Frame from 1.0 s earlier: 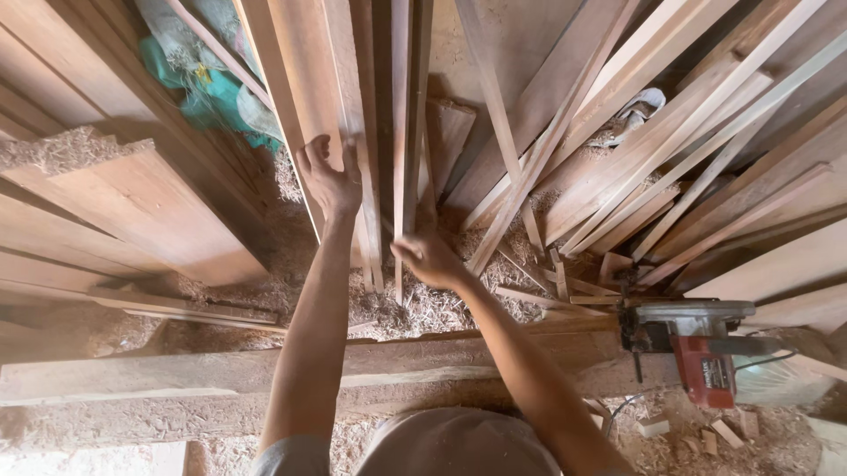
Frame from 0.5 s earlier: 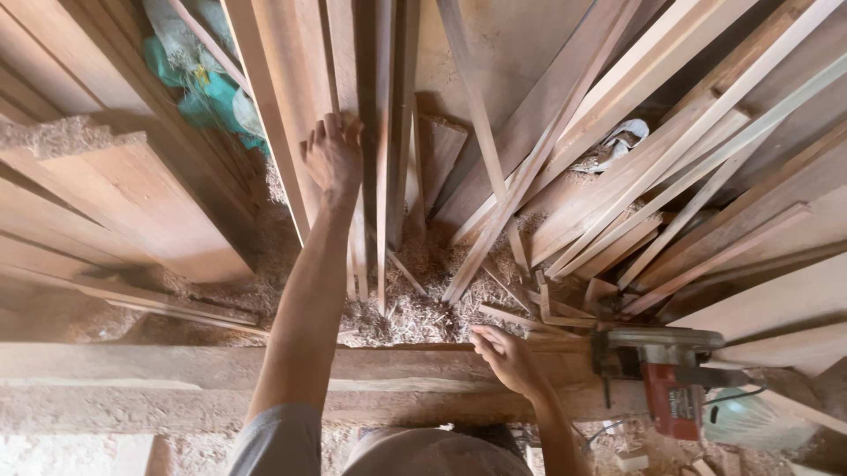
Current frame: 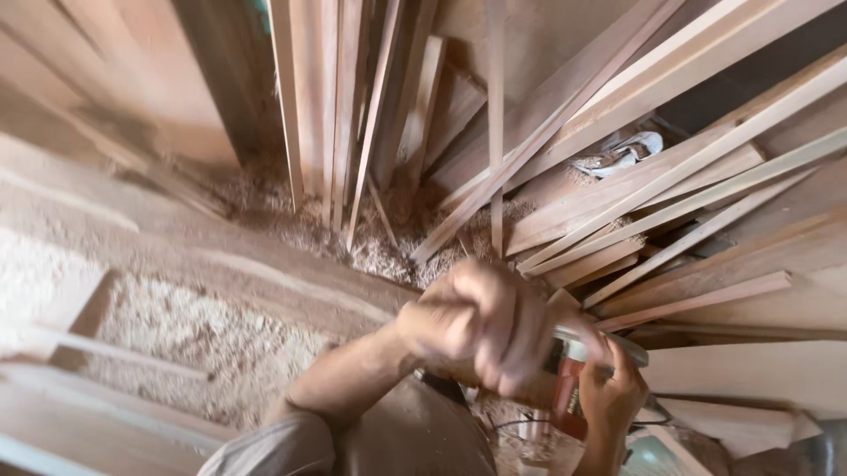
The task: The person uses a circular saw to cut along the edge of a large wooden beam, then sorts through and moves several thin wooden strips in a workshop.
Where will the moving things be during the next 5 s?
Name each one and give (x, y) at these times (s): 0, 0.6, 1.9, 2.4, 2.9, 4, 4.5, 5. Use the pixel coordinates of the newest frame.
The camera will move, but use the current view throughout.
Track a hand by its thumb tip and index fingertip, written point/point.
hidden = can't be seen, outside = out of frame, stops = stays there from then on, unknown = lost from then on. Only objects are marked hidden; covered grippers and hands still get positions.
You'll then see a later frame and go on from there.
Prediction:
red and silver circular saw: (589, 370) (573, 339) (574, 343) (562, 342) (570, 345) (589, 341) (591, 377) (593, 401)
left hand: (464, 317)/(475, 353) outside outside outside outside (416, 363)/(417, 356) (405, 310)/(405, 309) (429, 325)/(435, 280)
right hand: (594, 341)/(600, 338) (570, 318)/(575, 319) (589, 322)/(596, 321) (574, 318)/(581, 314) (588, 324)/(595, 320) (607, 363)/(613, 347) (581, 363)/(591, 328) (577, 388)/(600, 362)

